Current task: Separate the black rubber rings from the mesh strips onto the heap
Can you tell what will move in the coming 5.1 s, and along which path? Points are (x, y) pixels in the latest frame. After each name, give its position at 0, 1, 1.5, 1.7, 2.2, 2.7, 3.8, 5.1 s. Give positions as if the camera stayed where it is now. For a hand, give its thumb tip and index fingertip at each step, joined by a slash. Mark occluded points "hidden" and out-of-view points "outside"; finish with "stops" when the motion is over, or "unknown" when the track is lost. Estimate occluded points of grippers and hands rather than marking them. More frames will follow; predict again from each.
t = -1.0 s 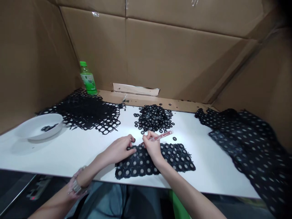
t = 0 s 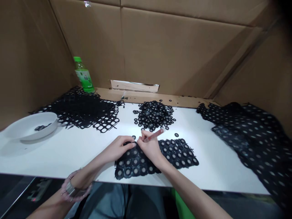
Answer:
pink craft knife: (151, 136) (153, 140) (160, 141) (159, 145) (159, 147) (154, 154) (156, 151) (164, 131)
left hand: (136, 144)/(134, 149) (135, 151)/(132, 153) (136, 147)/(133, 152) (137, 154)/(131, 154) (135, 160)/(127, 160) (135, 160)/(130, 160) (133, 166)/(134, 158) (133, 154)/(127, 151)
right hand: (141, 139)/(145, 142) (140, 145)/(146, 149) (144, 142)/(152, 146) (144, 148)/(151, 152) (142, 150)/(149, 155) (140, 155)/(146, 160) (139, 155)/(146, 160) (149, 132)/(156, 136)

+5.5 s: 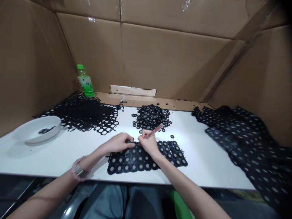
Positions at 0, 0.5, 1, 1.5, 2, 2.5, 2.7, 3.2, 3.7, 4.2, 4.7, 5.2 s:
pink craft knife: (152, 133) (146, 135) (152, 137) (151, 139) (148, 142) (153, 144) (152, 146) (148, 151) (156, 151) (156, 151) (151, 156) (161, 137)
left hand: (137, 145)/(131, 148) (135, 144)/(133, 147) (134, 154)/(127, 154) (133, 153)/(126, 153) unknown
right hand: (140, 138)/(145, 139) (139, 139)/(142, 142) (139, 142)/(145, 145) (137, 144)/(143, 148) (137, 146)/(142, 150) (139, 149)/(145, 152) (138, 150)/(144, 153) (136, 153)/(141, 157) (139, 156)/(146, 160) (139, 157)/(146, 161) (137, 160)/(143, 165) (145, 139)/(152, 142)

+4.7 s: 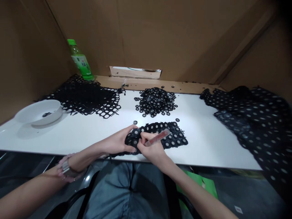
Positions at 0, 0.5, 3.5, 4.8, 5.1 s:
pink craft knife: (155, 139) (166, 120) (174, 111) (159, 126) (159, 127)
left hand: (136, 150)/(140, 130) (138, 136)/(133, 135) (140, 135)/(131, 135) (140, 132)/(138, 132) (139, 142)/(136, 134)
right hand: (140, 142)/(146, 146) (149, 122)/(156, 125) (158, 106)/(152, 114) (148, 127)/(154, 129) (147, 131)/(153, 132)

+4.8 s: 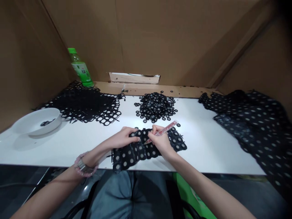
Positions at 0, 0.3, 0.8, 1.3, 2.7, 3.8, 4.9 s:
pink craft knife: (161, 133) (161, 134) (157, 137) (161, 133) (168, 124) (154, 125) (156, 129)
left hand: (142, 139)/(140, 139) (141, 149)/(138, 141) (140, 148)/(140, 138) (138, 146)/(143, 137) (143, 145)/(140, 143) (141, 135)/(138, 139) (142, 140)/(141, 137)
right hand: (150, 134)/(156, 136) (149, 138)/(156, 140) (146, 140)/(151, 144) (150, 134)/(157, 137) (153, 124)/(162, 127) (145, 129)/(149, 132) (147, 133)/(152, 137)

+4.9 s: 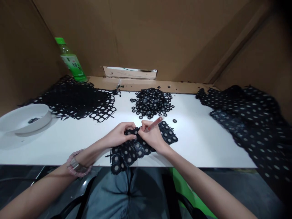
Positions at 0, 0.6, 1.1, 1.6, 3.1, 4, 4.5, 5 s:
black rubber ring strip: (142, 144) (143, 143) (141, 144) (141, 145) (138, 145) stops
pink craft knife: (151, 125) (160, 130) (159, 131) (160, 131) (159, 132) (161, 135) (160, 136) (158, 138)
left hand: (137, 136)/(136, 133) (137, 134)/(137, 130) (139, 147)/(139, 130) (140, 143)/(139, 129) (137, 149)/(130, 147) (140, 151)/(134, 150) (140, 150)/(135, 149) (139, 151)/(133, 148)
right hand: (142, 130)/(147, 133) (147, 130)/(155, 133) (146, 135)/(153, 137) (147, 135)/(153, 137) (145, 135)/(154, 138) (146, 141)/(153, 143) (145, 140)/(153, 144) (144, 142)/(152, 146)

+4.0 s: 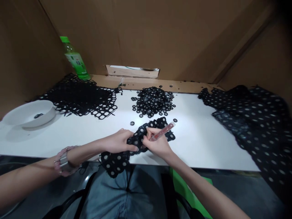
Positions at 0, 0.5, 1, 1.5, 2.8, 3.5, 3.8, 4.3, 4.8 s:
black rubber ring strip: (137, 144) (137, 144) (135, 143) (134, 143) (131, 146) (130, 145) stops
pink craft knife: (160, 134) (159, 134) (157, 137) (155, 115) (160, 115) (158, 123) (157, 128) (161, 124) (160, 124)
left hand: (139, 148)/(133, 147) (138, 148)/(134, 146) (138, 149)/(132, 145) (138, 128)/(132, 131) (139, 132)/(134, 133) (137, 131)/(136, 130) (136, 131)/(136, 126) (138, 128)/(139, 129) (138, 139)/(139, 132)
right hand: (144, 138)/(152, 141) (144, 138)/(152, 142) (143, 140)/(151, 144) (143, 116)/(148, 119) (148, 110)/(150, 117) (141, 124)/(149, 128) (140, 127)/(148, 131) (141, 124)/(149, 129) (143, 127)/(151, 131)

